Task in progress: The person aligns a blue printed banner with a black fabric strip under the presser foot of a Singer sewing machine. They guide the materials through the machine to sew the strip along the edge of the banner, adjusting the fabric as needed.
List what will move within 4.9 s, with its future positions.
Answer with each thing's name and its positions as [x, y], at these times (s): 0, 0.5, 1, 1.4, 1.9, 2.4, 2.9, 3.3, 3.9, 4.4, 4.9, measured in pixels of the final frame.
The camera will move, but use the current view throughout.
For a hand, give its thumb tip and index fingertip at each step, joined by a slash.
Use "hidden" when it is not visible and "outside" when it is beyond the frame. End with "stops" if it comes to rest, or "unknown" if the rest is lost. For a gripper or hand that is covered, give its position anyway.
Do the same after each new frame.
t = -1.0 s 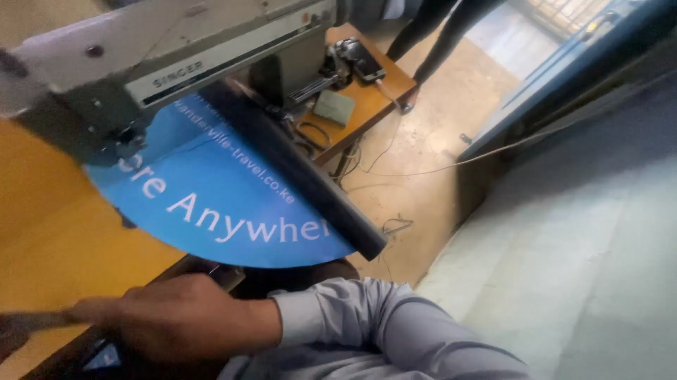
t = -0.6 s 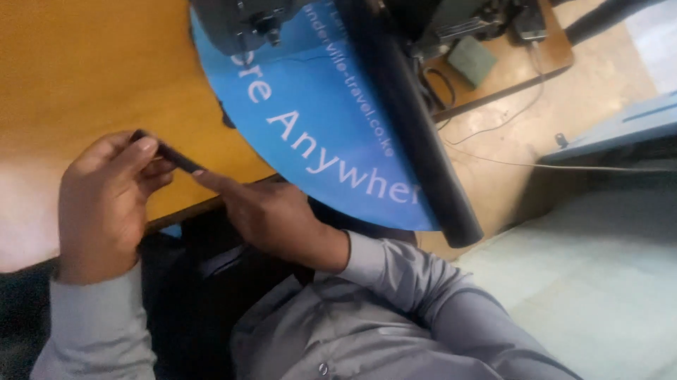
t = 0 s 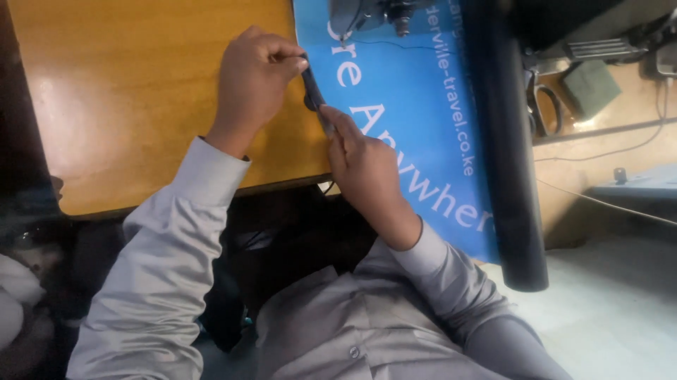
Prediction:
black fabric strip with white label: [316, 97] [316, 95] [313, 94] [313, 91] [311, 92] [314, 92] [315, 93] [319, 102] [322, 107] [324, 108] [360, 111]
blue printed banner with black backing: [434, 116] [434, 116] [434, 116] [434, 116] [434, 116] [434, 116] [434, 116] [420, 121] [410, 121] [397, 123] [427, 126]
left hand: [305, 58]/[304, 70] [304, 60]/[309, 65] [310, 58]/[307, 69] [306, 58]/[309, 63] [300, 61]/[298, 49] [319, 90]/[308, 75] [322, 91]/[310, 84] [328, 106]/[311, 79] [330, 108]/[311, 75] [325, 103]/[317, 73] [366, 106]/[355, 80]
right hand: [334, 136]/[326, 108] [333, 136]/[325, 104] [335, 138]/[319, 105] [331, 135]/[317, 102] [329, 133]/[317, 103] [331, 137]/[317, 103] [330, 135]/[319, 105] [476, 162]/[481, 137] [456, 222]/[476, 174] [335, 127]/[317, 80] [370, 131]/[358, 86]

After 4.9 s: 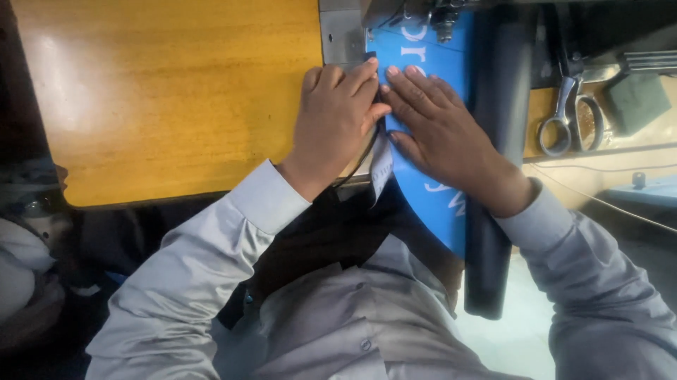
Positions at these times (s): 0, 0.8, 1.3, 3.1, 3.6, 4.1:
black fabric strip with white label: [381, 114] [377, 99] [379, 96] [372, 79] [368, 80] [353, 102]
blue printed banner with black backing: [450, 129] [449, 119] [450, 118] [450, 103] [446, 104] [444, 113]
left hand: [388, 108]/[378, 80] [382, 83]/[374, 53] [383, 82]/[371, 66] [389, 54]/[367, 46] [382, 53]/[364, 36] [353, 84]/[350, 78]
right hand: [390, 137]/[381, 87] [387, 110]/[379, 61] [388, 106]/[380, 57] unknown

